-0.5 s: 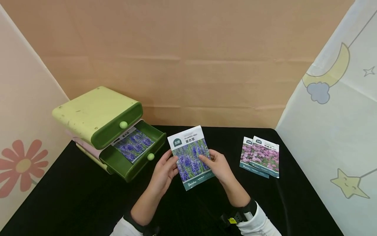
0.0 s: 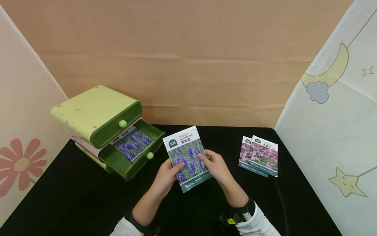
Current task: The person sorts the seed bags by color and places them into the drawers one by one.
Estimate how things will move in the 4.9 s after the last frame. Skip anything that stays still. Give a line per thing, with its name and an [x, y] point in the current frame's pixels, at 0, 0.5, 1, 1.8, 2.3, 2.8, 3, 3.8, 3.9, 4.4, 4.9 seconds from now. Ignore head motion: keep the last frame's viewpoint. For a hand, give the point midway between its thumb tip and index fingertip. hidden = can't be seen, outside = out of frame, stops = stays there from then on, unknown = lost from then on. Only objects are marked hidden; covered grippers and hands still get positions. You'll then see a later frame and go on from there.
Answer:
purple lavender seed packet: [187, 159] [187, 161] [187, 161] [171, 154] [155, 149] [144, 144] [142, 140] [137, 137] [137, 137] [137, 138] [136, 142]
left hand: [186, 160] [186, 162] [185, 162] [167, 155] [145, 148] [135, 144] [134, 141] [128, 138] [126, 137] [127, 137] [122, 142]
right hand: [201, 155] [200, 156] [200, 157] [203, 152] [203, 152] [189, 163] [181, 166] [152, 160] [151, 158] stops

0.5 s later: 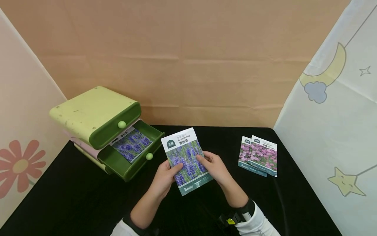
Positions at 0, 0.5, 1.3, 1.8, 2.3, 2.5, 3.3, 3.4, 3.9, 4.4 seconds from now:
purple lavender seed packet: [187, 161] [186, 162] [171, 154] [154, 150] [143, 145] [141, 141] [137, 137] [136, 138] [136, 139] [135, 142]
left hand: [185, 162] [184, 162] [166, 156] [144, 149] [134, 145] [133, 142] [127, 138] [126, 137] [126, 138] [121, 143]
right hand: [199, 157] [199, 157] [202, 152] [202, 152] [188, 163] [180, 166] [151, 161] [150, 159] stops

